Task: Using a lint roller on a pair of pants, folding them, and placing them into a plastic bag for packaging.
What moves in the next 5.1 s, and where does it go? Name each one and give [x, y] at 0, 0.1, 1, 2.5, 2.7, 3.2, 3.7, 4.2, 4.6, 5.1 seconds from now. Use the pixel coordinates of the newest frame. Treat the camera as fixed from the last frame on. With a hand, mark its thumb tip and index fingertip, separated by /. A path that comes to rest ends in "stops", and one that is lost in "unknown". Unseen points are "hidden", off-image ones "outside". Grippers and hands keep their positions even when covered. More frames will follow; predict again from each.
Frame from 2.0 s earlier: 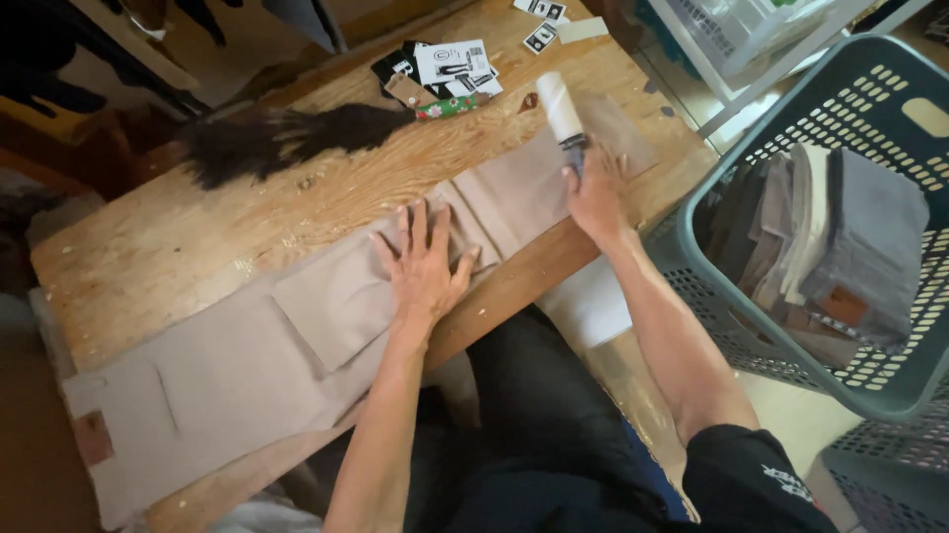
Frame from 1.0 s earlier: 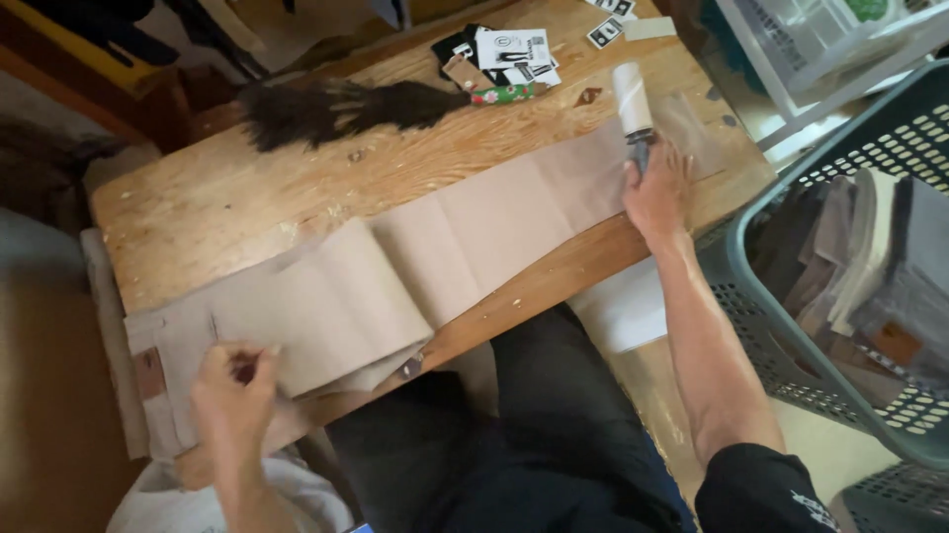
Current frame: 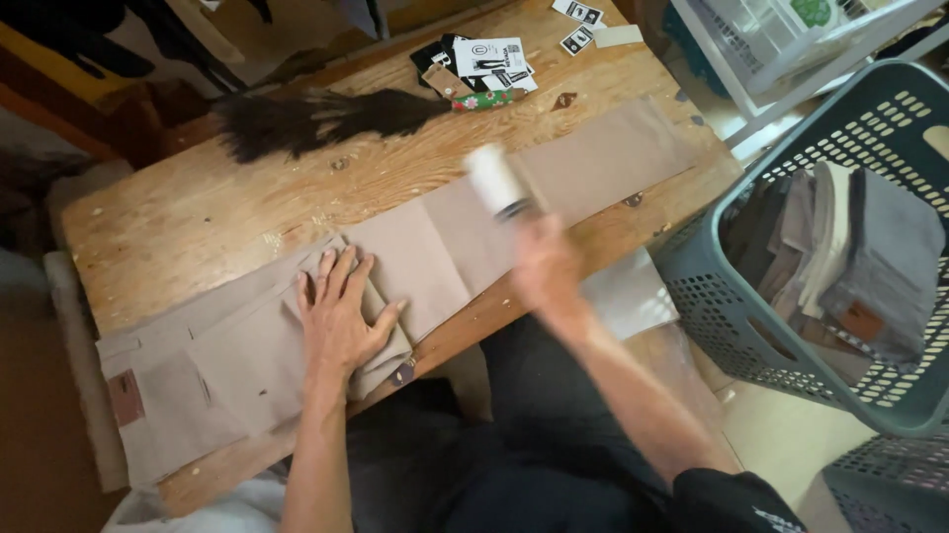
white lint roller with gray handle: [506, 201] [434, 256] [509, 220] [556, 163] [482, 227] [532, 214] [598, 209] [608, 194] [452, 263] [425, 250]
right hand: [529, 246]/[524, 232] [468, 295]/[450, 276] [532, 265]/[526, 269] [560, 203]/[562, 199] [509, 272]/[513, 283] [545, 258]/[550, 257] [603, 247]/[613, 250] [607, 230]/[621, 231] [482, 300]/[478, 291] [457, 287]/[450, 282]

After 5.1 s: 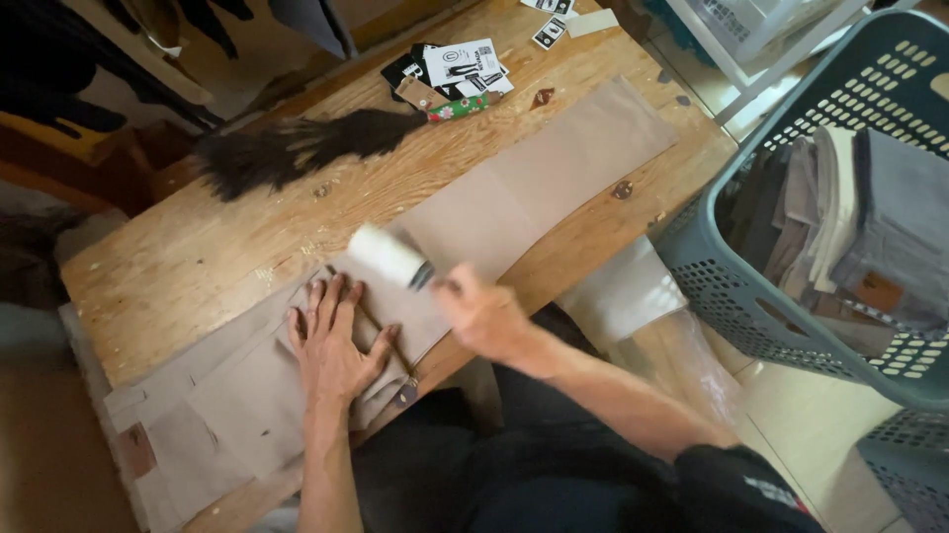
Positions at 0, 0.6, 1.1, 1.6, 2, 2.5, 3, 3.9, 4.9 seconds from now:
beige pants: [378, 296] [383, 290] [449, 251] [438, 255] [436, 263] [428, 269] [426, 274] [422, 262] [419, 265]
white lint roller with gray handle: [411, 269] [458, 214] [566, 123] [508, 181] [513, 184] [475, 191] [459, 233] [452, 338] [462, 234]
left hand: [394, 332]/[359, 285] [396, 332]/[359, 286] [465, 273]/[429, 226] [422, 277]/[408, 236] [337, 335]/[287, 289] [365, 343]/[334, 305] [387, 351]/[339, 302] [396, 357]/[339, 301] [396, 358]/[339, 301]
right hand: [447, 302]/[440, 299] [485, 246]/[492, 232] [573, 161]/[593, 149] [524, 223]/[535, 222] [526, 225]/[529, 207] [488, 230]/[490, 218] [489, 279]/[486, 264] [485, 371]/[488, 369] [497, 281]/[489, 266]

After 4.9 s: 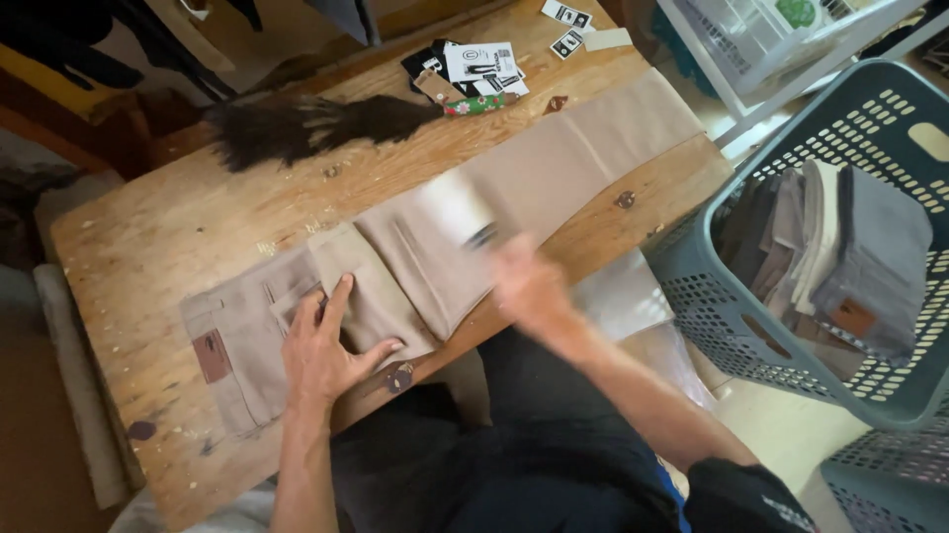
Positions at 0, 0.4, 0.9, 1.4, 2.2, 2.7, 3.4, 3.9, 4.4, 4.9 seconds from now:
beige pants: [430, 252] [431, 251] [432, 251] [432, 245] [437, 241] [425, 253] [413, 262] [406, 255] [407, 261] [396, 263]
white lint roller with gray handle: [473, 227] [563, 153] [553, 144] [497, 251] [538, 183] [437, 188] [406, 205] [404, 311] [430, 238] [363, 288]
left hand: [399, 342]/[348, 280] [399, 341]/[347, 281] [394, 342]/[346, 279] [384, 335]/[341, 276] [333, 260]/[270, 227] [306, 377]/[252, 344] [368, 349]/[316, 318] [367, 346]/[308, 315] [320, 322]/[293, 320] [278, 418]/[239, 388]
right hand: [503, 275]/[496, 260] [562, 189]/[568, 183] [563, 178]/[562, 187] [517, 290]/[522, 289] [550, 229]/[549, 218] [459, 222]/[459, 212] [431, 233]/[432, 225] [441, 324]/[446, 321] [457, 264]/[460, 259] [408, 300]/[403, 296]

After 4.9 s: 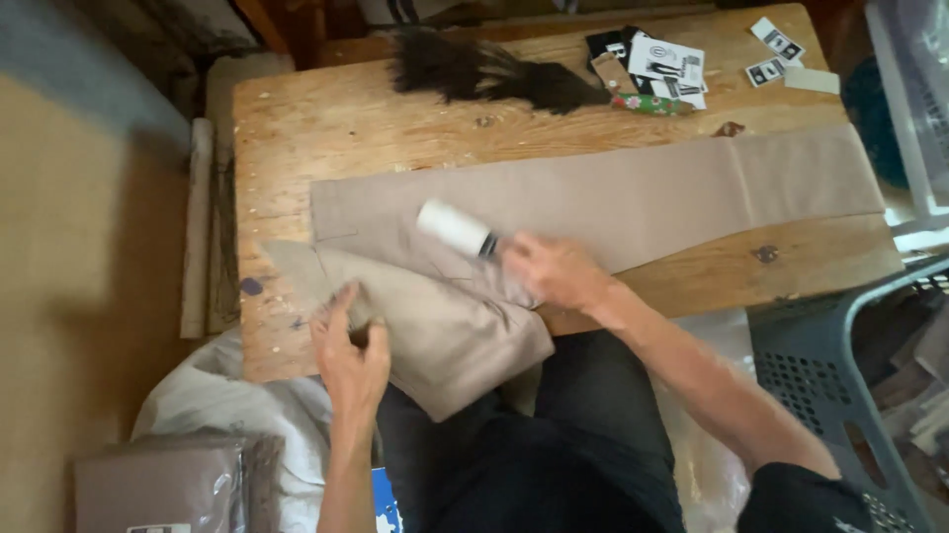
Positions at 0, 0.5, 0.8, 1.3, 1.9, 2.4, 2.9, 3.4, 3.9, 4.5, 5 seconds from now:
beige pants: [526, 230] [524, 237] [519, 234] [515, 231] [528, 233] [526, 223] [523, 239] [527, 236] [529, 245] [526, 239] [525, 249]
white lint roller with gray handle: [477, 241] [435, 218] [393, 228] [331, 258] [406, 218] [449, 234] [532, 172] [526, 290] [558, 235] [492, 240] [584, 275]
left hand: [374, 327]/[353, 286] [394, 331]/[364, 320] [385, 330]/[342, 289] [391, 323]/[348, 285] stops
right hand: [514, 268]/[511, 263] [466, 247]/[468, 238] [421, 253]/[425, 244] [359, 277]/[360, 269] [440, 248]/[440, 241] [487, 260]/[481, 252] [551, 207]/[551, 202] [563, 313]/[563, 308] [589, 269]/[592, 268] [525, 266]/[519, 258] [624, 308]/[628, 314]

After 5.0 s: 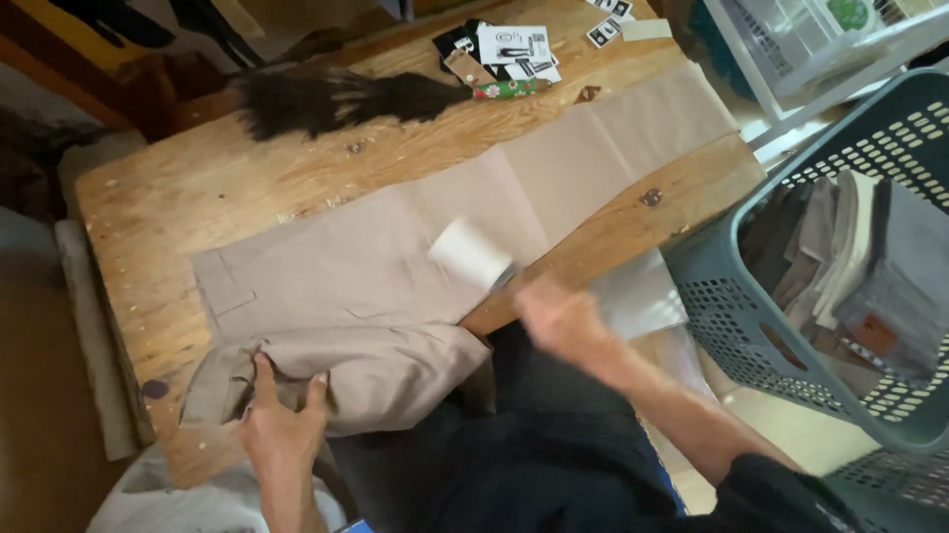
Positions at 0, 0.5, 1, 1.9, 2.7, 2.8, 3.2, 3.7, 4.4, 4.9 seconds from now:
beige pants: [430, 259] [429, 257] [424, 249] [406, 251] [439, 244] [432, 246] [441, 235] [419, 247] [435, 248] [434, 252]
white lint roller with gray handle: [492, 268] [556, 236] [405, 107] [364, 103] stops
left hand: [320, 379]/[255, 355] [318, 380]/[253, 357] [321, 381]/[257, 358] [241, 375]/[218, 348] [328, 293]/[320, 289] [305, 245]/[326, 216] [333, 285]/[296, 259] [301, 321]/[248, 291] stops
right hand: [530, 290]/[539, 294] [579, 276]/[577, 249] [394, 90]/[391, 41] [397, 156]/[408, 101] [466, 208]/[477, 185] [470, 204]/[478, 184] [458, 215]/[476, 186] [518, 173]/[540, 158] [460, 242]/[464, 241] [506, 214]/[496, 220]

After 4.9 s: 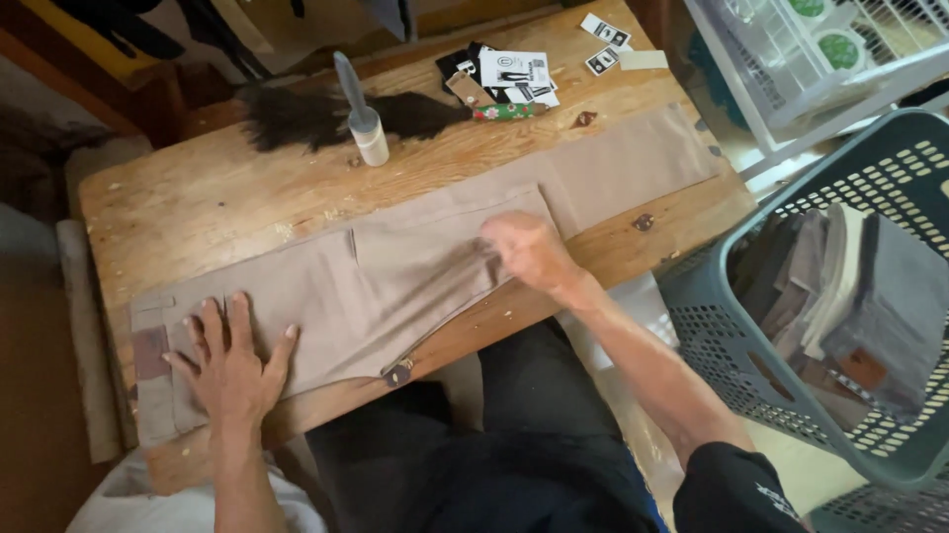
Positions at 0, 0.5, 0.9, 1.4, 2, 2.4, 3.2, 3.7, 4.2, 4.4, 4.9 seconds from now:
left hand: [291, 332]/[240, 294] [335, 304]/[290, 264] [330, 294]/[291, 261] [308, 263]/[299, 243] [296, 256]/[299, 254] [290, 253]/[294, 252] [292, 246]/[289, 246] [292, 245]/[287, 244] [292, 249]/[287, 247] [289, 252]/[285, 244] [251, 280]/[240, 265]
right hand: [494, 233]/[484, 238] [436, 287]/[431, 272] [649, 151]/[658, 165] [690, 158]/[771, 147] [657, 126]/[649, 130] [672, 112]/[665, 114] [610, 131]/[609, 124] [518, 164]/[521, 149] [515, 155]/[525, 152] [518, 157]/[528, 145] [574, 169]/[566, 150]

